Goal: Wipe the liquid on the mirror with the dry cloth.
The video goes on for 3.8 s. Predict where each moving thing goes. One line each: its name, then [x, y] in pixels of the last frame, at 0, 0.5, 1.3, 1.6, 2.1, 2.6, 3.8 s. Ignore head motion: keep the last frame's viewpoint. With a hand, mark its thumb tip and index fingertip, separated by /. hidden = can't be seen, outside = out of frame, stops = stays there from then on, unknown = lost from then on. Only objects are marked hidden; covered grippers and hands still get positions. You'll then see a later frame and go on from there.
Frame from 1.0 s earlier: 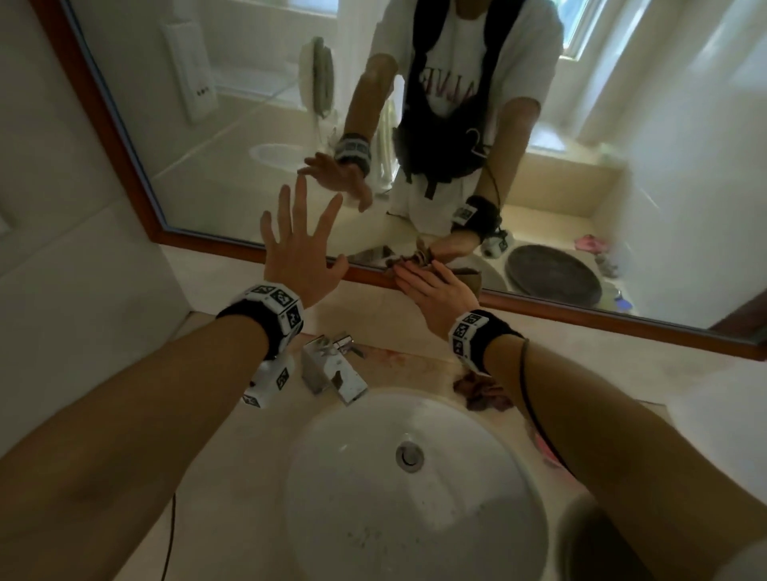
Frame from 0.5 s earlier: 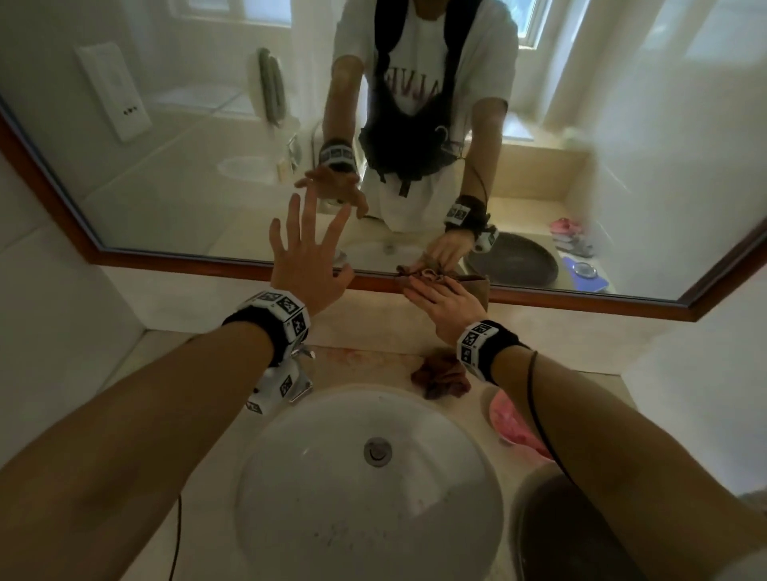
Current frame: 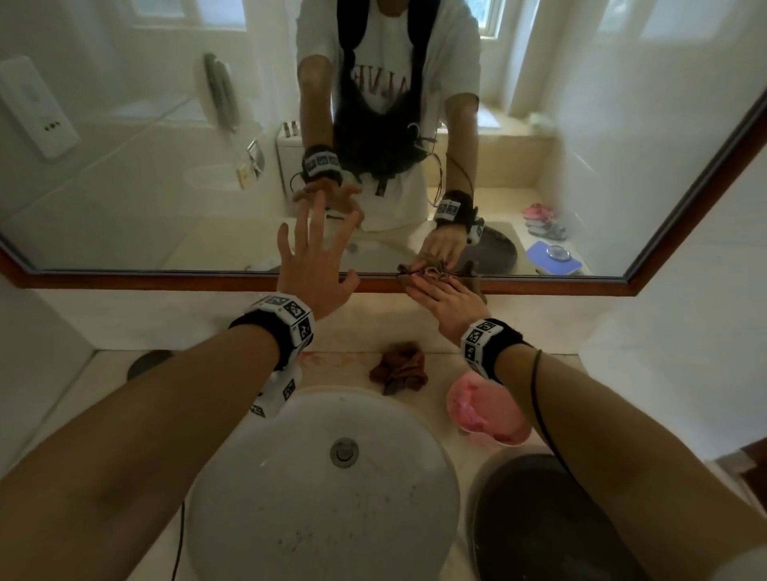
olive-brown cloth: [451, 279] [523, 282] [568, 285] [515, 284] [407, 330] [338, 417] [566, 570]
left hand: [356, 274]/[352, 211] [435, 276]/[442, 214] [462, 275]/[477, 219] [424, 278]/[438, 218] [391, 338]/[376, 262] [332, 409]/[347, 366] [540, 521]/[522, 460]
right hand: [446, 312]/[408, 283] [520, 313]/[483, 279] [546, 298]/[536, 281] [495, 297]/[489, 283] [409, 318]/[404, 292] [345, 390]/[343, 381] [567, 550]/[565, 541]

